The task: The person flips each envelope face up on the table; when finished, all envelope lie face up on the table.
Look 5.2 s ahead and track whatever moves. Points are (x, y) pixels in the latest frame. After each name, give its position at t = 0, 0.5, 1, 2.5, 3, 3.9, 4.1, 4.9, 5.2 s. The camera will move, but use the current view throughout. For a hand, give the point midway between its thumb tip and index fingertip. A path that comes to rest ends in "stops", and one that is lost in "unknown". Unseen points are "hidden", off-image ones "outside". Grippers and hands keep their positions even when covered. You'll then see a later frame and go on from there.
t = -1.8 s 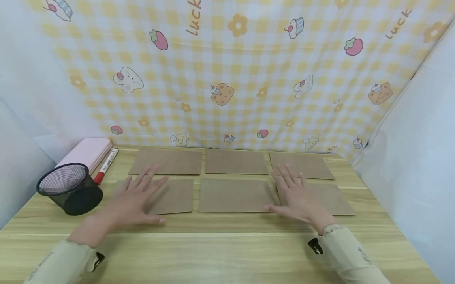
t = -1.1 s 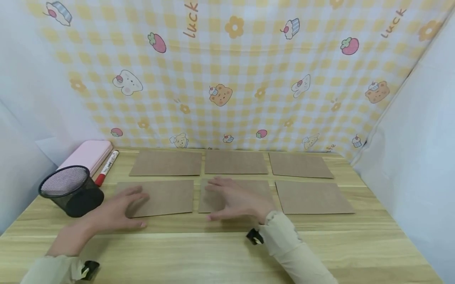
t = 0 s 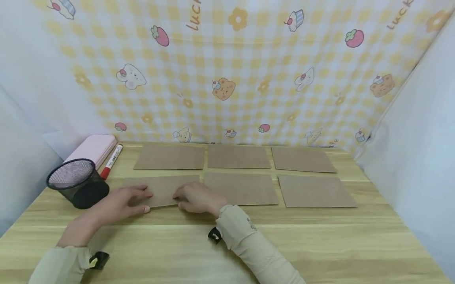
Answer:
left hand: (147, 203) (144, 194) (136, 187) (128, 188) stops
right hand: (172, 202) (174, 192) (172, 191) (173, 183) stops

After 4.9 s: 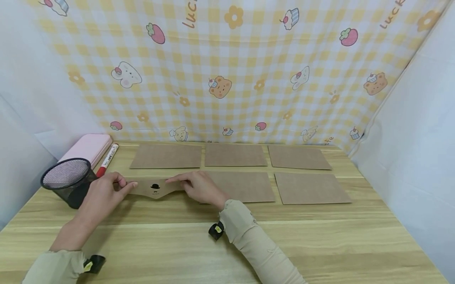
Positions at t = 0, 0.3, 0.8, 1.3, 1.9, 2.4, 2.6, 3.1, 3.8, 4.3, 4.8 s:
left hand: (125, 186) (125, 187) (124, 185) (124, 184) (123, 187) (124, 188) (125, 188) (121, 181) (126, 187) (128, 199) (126, 196)
right hand: (171, 183) (171, 183) (171, 182) (173, 180) (173, 180) (174, 181) (173, 181) (175, 177) (179, 176) (180, 178) (176, 189)

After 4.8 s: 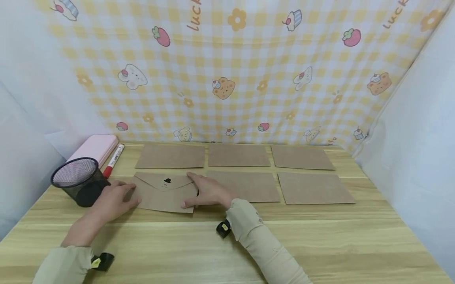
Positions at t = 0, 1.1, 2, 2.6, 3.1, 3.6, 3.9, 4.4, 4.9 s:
left hand: (132, 195) (133, 195) (134, 195) (133, 195) (133, 195) (133, 195) (133, 195) (133, 195) (175, 179)
right hand: (181, 188) (183, 189) (184, 190) (193, 178) (201, 178) (203, 178) (210, 180) stops

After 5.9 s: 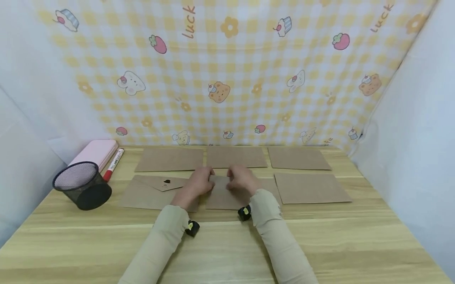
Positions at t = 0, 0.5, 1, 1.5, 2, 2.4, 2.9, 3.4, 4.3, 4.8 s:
brown paper envelope: (242, 193) (241, 196) (243, 195) (242, 194) (242, 187) (241, 185) (241, 185) (237, 185) (235, 175) (235, 175)
right hand: (224, 183) (249, 187) (267, 189) (264, 185) (261, 172) (261, 168) (259, 170) (256, 169) (256, 163) (256, 162)

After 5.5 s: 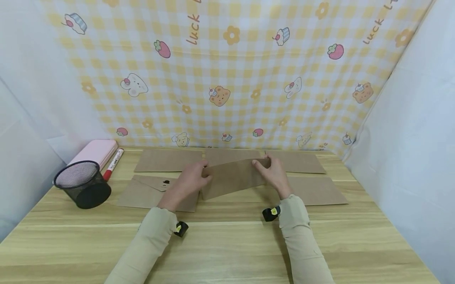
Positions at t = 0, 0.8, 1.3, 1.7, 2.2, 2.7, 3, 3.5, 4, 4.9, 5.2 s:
brown paper envelope: (234, 177) (234, 178) (235, 180) (236, 182) (238, 187) (238, 192) stops
left hand: (206, 177) (208, 176) (211, 180) (214, 185) (212, 195) (211, 199) (208, 199) (206, 199) (219, 201) (223, 202) (223, 201)
right hand: (254, 162) (256, 161) (260, 160) (267, 164) (269, 169) (264, 175) (263, 179) (261, 183) (261, 184) (260, 186) (258, 187)

